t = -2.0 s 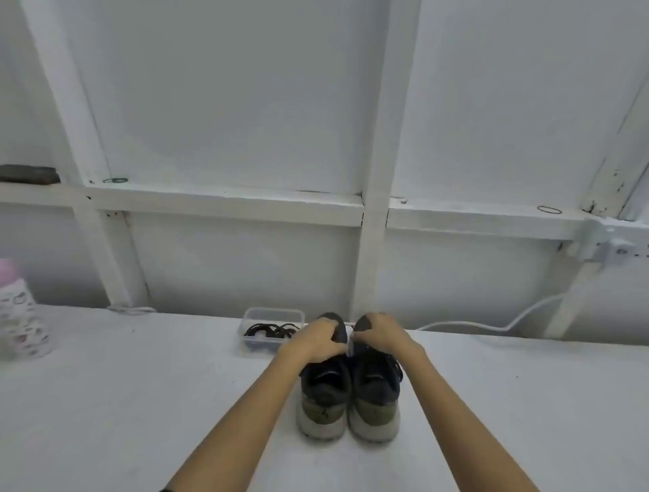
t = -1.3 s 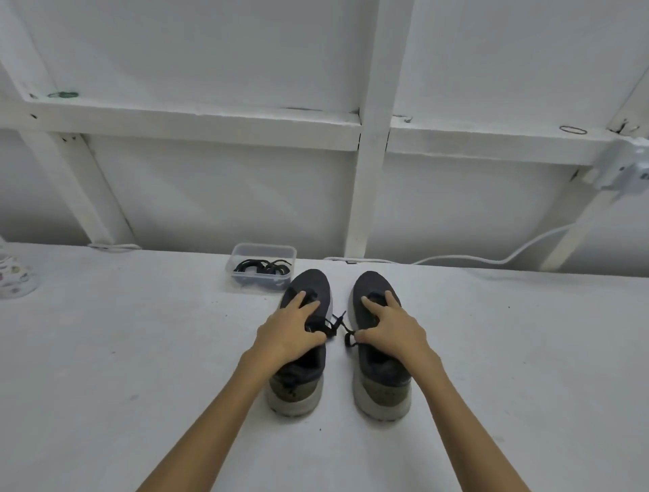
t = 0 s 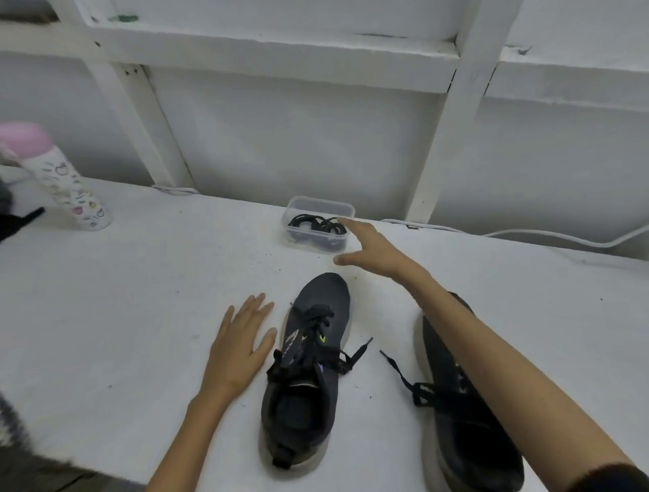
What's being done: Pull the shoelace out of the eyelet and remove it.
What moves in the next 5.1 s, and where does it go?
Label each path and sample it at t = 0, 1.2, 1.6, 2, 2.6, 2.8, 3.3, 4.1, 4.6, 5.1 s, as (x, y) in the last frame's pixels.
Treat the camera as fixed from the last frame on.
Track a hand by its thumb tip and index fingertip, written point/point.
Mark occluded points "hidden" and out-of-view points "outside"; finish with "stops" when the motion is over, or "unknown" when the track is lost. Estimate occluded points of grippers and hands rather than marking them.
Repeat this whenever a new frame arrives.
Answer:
dark gray sneaker: (306, 370) (306, 370) (307, 369) (304, 363) (284, 322) stops
dark gray sneaker: (467, 411) (467, 411) (466, 401) (457, 389) (422, 337) stops
clear plastic container of laces: (318, 224) (539, 280) (547, 279) stops
black shoelace: (431, 392) (431, 392) (431, 392) (431, 392) (431, 392) (431, 392) (431, 392) (432, 310) (444, 300) (458, 307)
left hand: (272, 328)/(275, 301) (273, 329)/(272, 304) (305, 396)/(299, 328) (279, 371)/(299, 323) (262, 326)/(277, 288) (252, 323)/(269, 286) (258, 311)/(271, 269) (411, 300)/(419, 291) (431, 346)/(413, 301) (427, 347)/(414, 306)
right hand: (334, 259)/(337, 217) (564, 310)/(573, 294) (491, 430)/(478, 339) (469, 411)/(462, 343) (426, 342)/(429, 297) (425, 341)/(430, 296) (440, 351)/(454, 298) (419, 316)/(420, 312) (461, 293)/(452, 302) (458, 306)/(455, 317)

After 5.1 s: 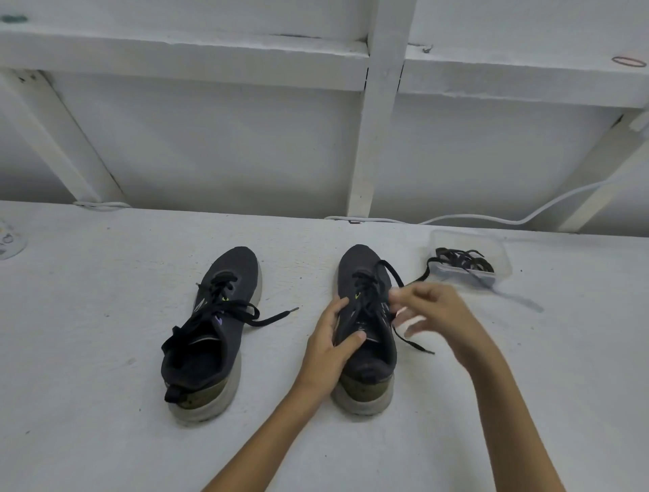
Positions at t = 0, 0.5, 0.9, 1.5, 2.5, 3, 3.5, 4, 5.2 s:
black shoelace: (385, 294) (392, 298) (372, 302) (400, 290) (378, 308) (386, 306) (382, 307) (379, 303) (381, 292)
left hand: (365, 336)/(353, 299) (360, 323)/(361, 295) (357, 306)/(364, 296) (360, 299)/(363, 303) (280, 277)/(284, 263) (356, 327)/(334, 296) (355, 324)/(355, 287) (362, 318)/(358, 285) (362, 311)/(369, 287)
right hand: (389, 293)/(389, 303) (391, 279)/(394, 285) (375, 316)/(368, 308) (457, 257)/(455, 249) (453, 313)/(443, 330) (398, 292)/(383, 291) (379, 308)/(379, 316) (377, 300)/(377, 311) (386, 300)/(383, 312)

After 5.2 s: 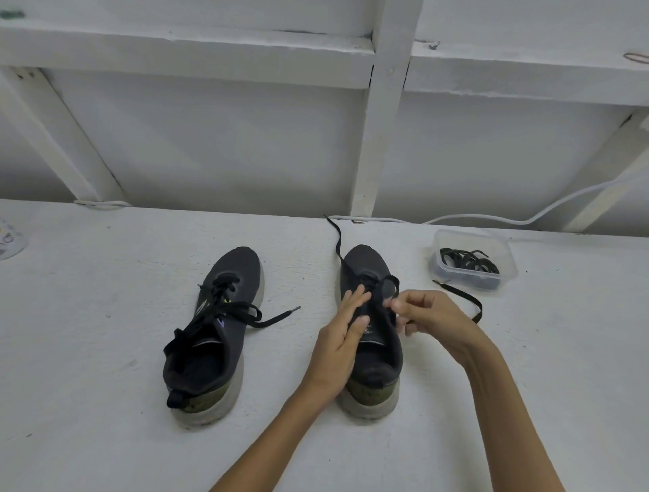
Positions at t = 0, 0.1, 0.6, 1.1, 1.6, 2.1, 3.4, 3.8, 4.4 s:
left hand: (366, 314)/(373, 290) (366, 315)/(373, 291) (366, 315)/(373, 290) (365, 316)/(372, 292) (365, 316)/(372, 291) (365, 315)/(372, 292) (365, 316)/(373, 291) (366, 316)/(372, 291) (382, 315)/(376, 319)
right hand: (390, 303)/(387, 315) (390, 300)/(396, 316) (399, 288)/(398, 303) (396, 294)/(402, 306) (394, 298)/(398, 312) (393, 301)/(389, 314) (385, 310)/(383, 317) (387, 305)/(386, 320) (392, 315)/(385, 309)

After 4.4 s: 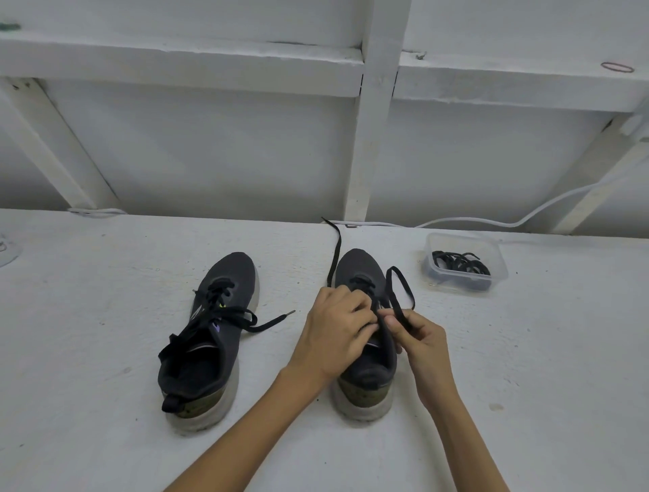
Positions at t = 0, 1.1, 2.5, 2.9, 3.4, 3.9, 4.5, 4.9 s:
black shoelace: (388, 299) (388, 299) (364, 295) (359, 290) (361, 299) (358, 293) (353, 289) (340, 286)
left hand: (376, 317)/(370, 320) (381, 313)/(373, 318) (354, 311)/(357, 305) (350, 297)/(349, 300) (359, 306)/(356, 316) (346, 291)/(343, 312) (350, 288)/(343, 311) (316, 270)/(319, 287)
right hand: (385, 317)/(378, 311) (389, 304)/(383, 318) (369, 320)/(374, 293) (374, 334)/(372, 297) (368, 322)/(375, 295) (372, 318)/(374, 295) stops

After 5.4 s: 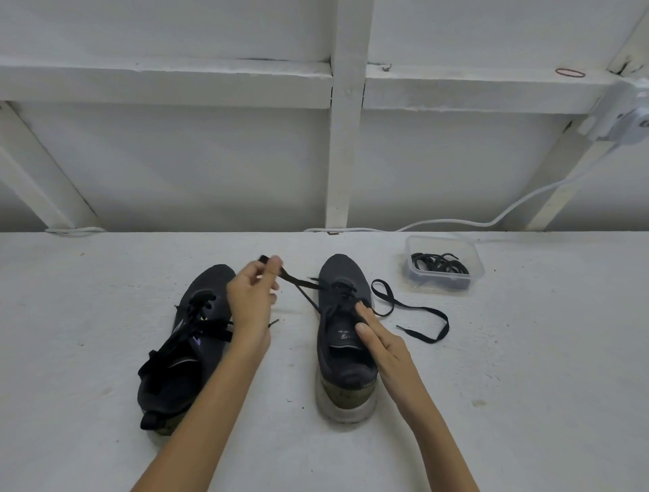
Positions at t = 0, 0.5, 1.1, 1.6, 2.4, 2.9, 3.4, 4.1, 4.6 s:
black shoelace: (309, 285) (322, 294) (319, 296) (324, 301) (316, 304) (314, 305) (313, 304) (309, 310) (347, 305)
left hand: (278, 256)/(281, 272) (323, 301)/(321, 308) (324, 299)/(323, 310) (330, 306)/(334, 314) (320, 306)/(318, 326) (318, 308)/(316, 327) (317, 308)/(315, 325) (304, 310)/(308, 321) (334, 325)/(328, 313)
right hand: (355, 327)/(354, 303) (356, 325)/(353, 302) (355, 325)/(349, 302) (344, 329)/(357, 298) (325, 327)/(323, 309) (325, 334)/(327, 312) (322, 336)/(331, 317) (327, 336)/(333, 321) (355, 308)/(360, 313)

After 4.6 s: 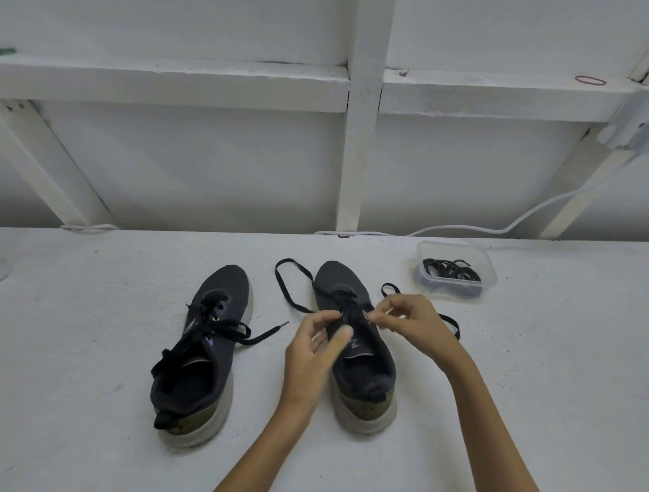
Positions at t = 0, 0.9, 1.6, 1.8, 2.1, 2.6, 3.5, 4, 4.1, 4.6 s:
black shoelace: (359, 309) (362, 305) (365, 306) (374, 296) (370, 304) (371, 305) (376, 304) (390, 297) (385, 297) (383, 298)
left hand: (346, 330)/(340, 317) (341, 331)/(340, 302) (339, 330)/(339, 302) (339, 331)/(338, 303) (338, 331)/(338, 302) (338, 330)/(338, 303) (338, 331)/(338, 302) (339, 331)/(338, 303) (339, 331)/(338, 302) (359, 331)/(357, 320)
right hand: (367, 313)/(372, 318) (364, 305)/(368, 313) (360, 316)/(370, 328) (384, 287)/(388, 299) (366, 311)/(375, 324) (367, 307)/(374, 320) (365, 313)/(374, 326) (405, 273)/(403, 288) (378, 300)/(380, 313) (362, 314)/(367, 326)

